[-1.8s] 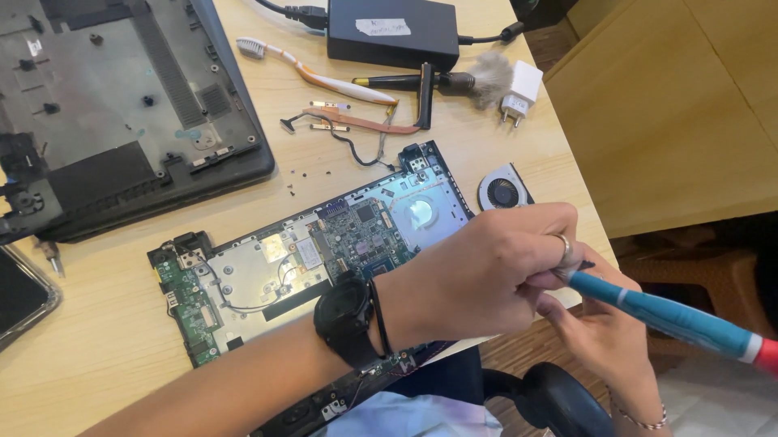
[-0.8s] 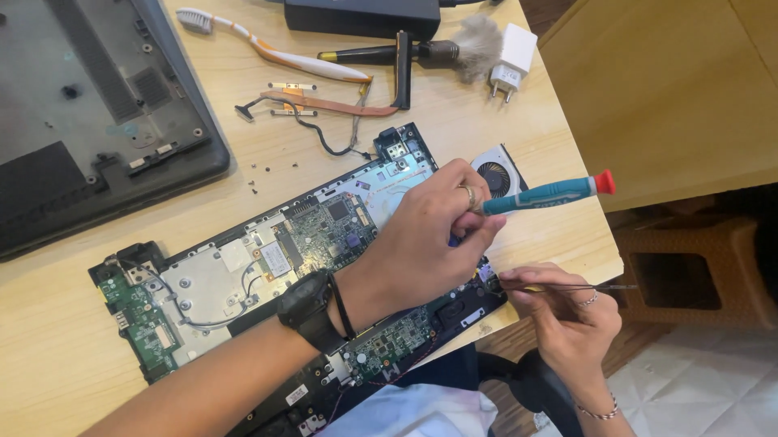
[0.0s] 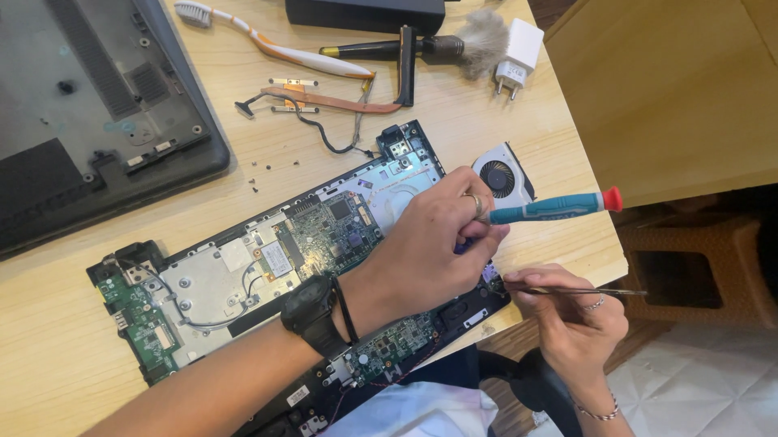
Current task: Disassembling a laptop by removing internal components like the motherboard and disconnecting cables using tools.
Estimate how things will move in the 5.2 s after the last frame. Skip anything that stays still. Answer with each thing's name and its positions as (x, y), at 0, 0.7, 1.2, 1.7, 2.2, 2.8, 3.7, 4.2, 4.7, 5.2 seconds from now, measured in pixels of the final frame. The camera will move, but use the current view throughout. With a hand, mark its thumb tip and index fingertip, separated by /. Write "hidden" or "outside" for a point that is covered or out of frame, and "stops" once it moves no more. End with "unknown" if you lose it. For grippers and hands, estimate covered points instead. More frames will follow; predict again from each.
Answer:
teal screwdriver with red cap: (535, 211) (536, 216) (538, 220) (537, 218) outside outside (489, 166) (567, 243) (582, 205) (548, 200)
black tweezers: (575, 291) (562, 300) (566, 309) (569, 308) (382, 116) (395, 91) (355, 141) stops
left hand: (502, 228)/(466, 251) (501, 231)/(465, 251) (502, 237)/(470, 254) (500, 231)/(465, 251) outside/(220, 61) outside/(301, 101) (466, 185)/(453, 209) (496, 256)/(504, 261) (432, 159)/(446, 151) (424, 152)/(437, 151)
right hand: (519, 287)/(526, 283) (517, 284)/(522, 285) (519, 284)/(520, 288) (541, 290)/(546, 290) (366, 162)/(361, 151) (372, 137)/(373, 125) (522, 151)/(478, 120) (592, 246)/(580, 228) (619, 202)/(600, 182) (575, 197)/(563, 181)

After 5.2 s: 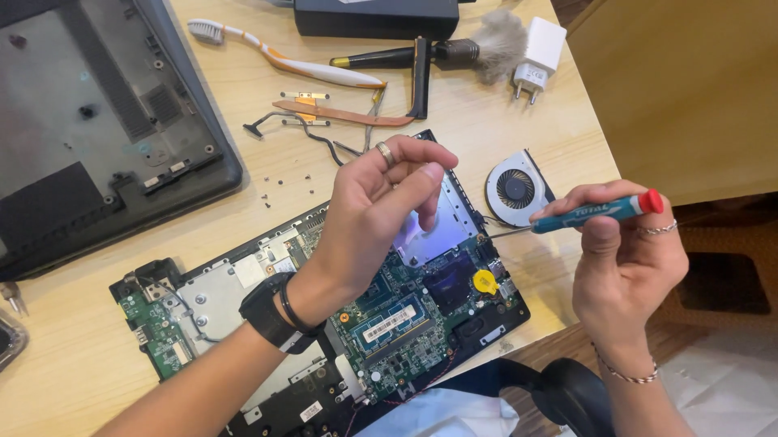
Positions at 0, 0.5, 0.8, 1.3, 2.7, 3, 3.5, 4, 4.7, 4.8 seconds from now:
teal screwdriver with red cap: (571, 218) (550, 229) (530, 214) (526, 238) (544, 235) (544, 235) (554, 237) (600, 231) (525, 255) (516, 242)
left hand: (437, 171)/(451, 168) (467, 192)/(483, 177) (502, 240)/(525, 198) (532, 266)/(503, 238) (544, 272)/(533, 222) (537, 252)/(527, 219) (525, 256)/(531, 229) (412, 245)/(395, 266) (424, 262)/(441, 266) (391, 243)/(425, 251)
right hand: (601, 218)/(589, 197) (561, 231)/(559, 211) (518, 223)/(533, 196) (531, 239)/(533, 218) (557, 231)/(564, 202) (526, 242)/(553, 188) (556, 231)/(567, 202) (614, 222)/(701, 162) (572, 268)/(609, 211) (561, 254)/(585, 193)

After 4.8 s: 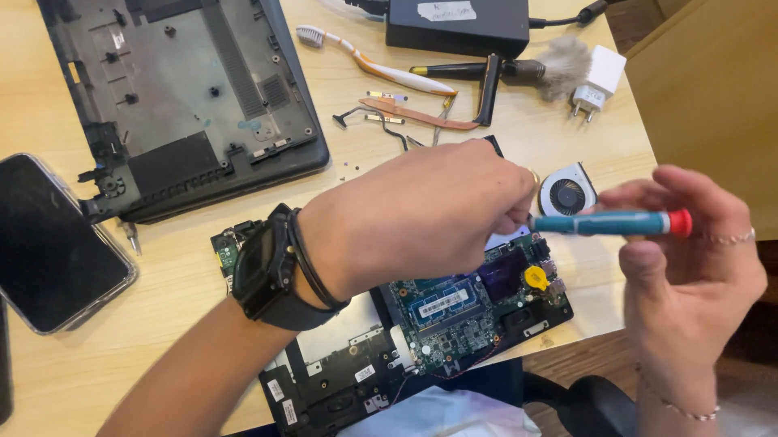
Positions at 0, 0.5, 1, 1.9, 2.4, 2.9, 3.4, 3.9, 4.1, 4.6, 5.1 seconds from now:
teal screwdriver with red cap: (583, 225) (564, 171) (573, 183) (482, 368) (458, 375) (447, 365) (436, 334) (423, 297) (417, 280) (341, 215) (367, 255)
black tweezers: (416, 142) (416, 142) (416, 142) (416, 142) (416, 142) (416, 142) (416, 142) (416, 142) (416, 142) (456, 169) (498, 300)
left hand: (468, 218)/(496, 229) (489, 223)/(513, 163) (525, 252)/(515, 225) (490, 316)/(378, 294) (439, 387)/(444, 386) (442, 387)/(446, 376) (407, 366)/(388, 382) (409, 368)/(399, 369) (408, 332)/(428, 314) (344, 235)/(368, 239) (400, 310)/(384, 303)
right hand: (623, 239)/(647, 191) (543, 246)/(533, 234) (554, 252)/(551, 215) (463, 387)/(459, 353) (452, 404)/(440, 357) (478, 396)/(487, 402) (434, 426)/(411, 400) (462, 399)/(433, 393) (454, 313)/(419, 260) (462, 177)/(465, 163) (492, 323)/(474, 295)

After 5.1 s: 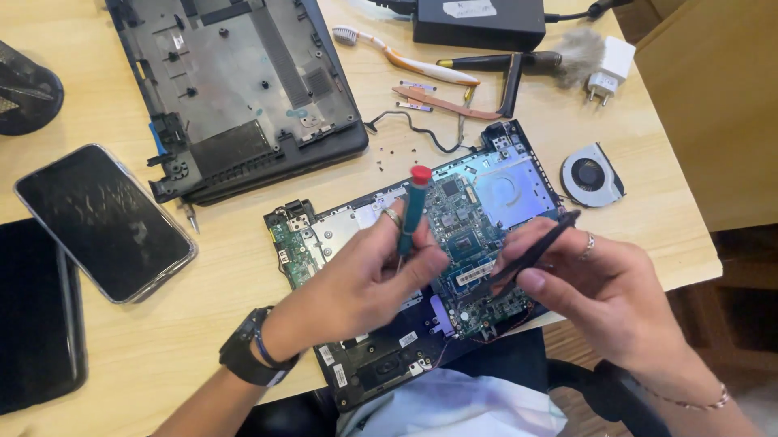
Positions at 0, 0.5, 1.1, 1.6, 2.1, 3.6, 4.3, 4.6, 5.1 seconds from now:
teal screwdriver with red cap: (411, 218) (436, 258) (409, 234) (413, 235) (436, 257) (418, 262) (506, 336) (523, 329) (548, 350)
black tweezers: (530, 256) (520, 296) (535, 330) (529, 334) (479, 323) (494, 321) hidden hidden hidden
left hand: (444, 265)/(426, 263) (455, 294)/(431, 284) (449, 274)/(433, 251) (446, 271)/(418, 264) (445, 306)/(426, 294) (459, 316)/(420, 287) (487, 326)/(477, 327) (501, 334)/(493, 316) (489, 307)/(497, 319)
right hand: (524, 278)/(506, 256) (479, 301)/(479, 290) (501, 332)/(509, 345) (501, 333)/(500, 345) (485, 323)/(464, 335) (496, 328)/(460, 322) (482, 326)/(484, 336) (491, 324)/(491, 333) (508, 314)/(516, 310)

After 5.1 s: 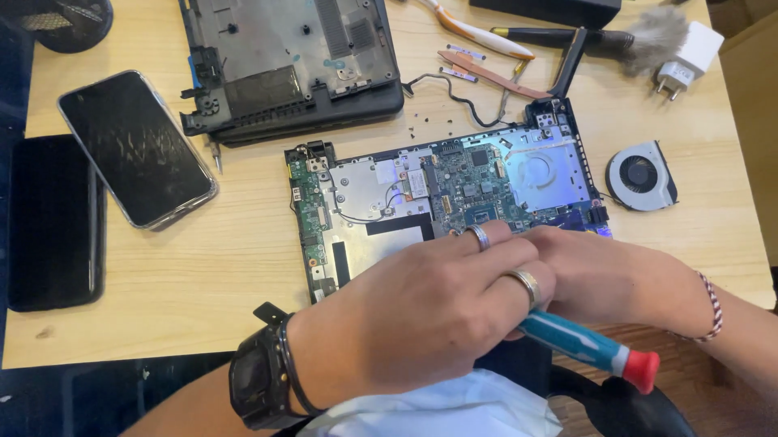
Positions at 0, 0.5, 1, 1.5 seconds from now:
teal screwdriver with red cap: (565, 337) (579, 321) (611, 280) (384, 184)
left hand: (507, 283)/(514, 298) (507, 280)/(528, 287) (534, 253)/(564, 261) (434, 210)/(372, 225)
right hand: (524, 306)/(532, 303) (487, 309)/(512, 325) (497, 306)/(497, 313) (486, 307)/(467, 322)

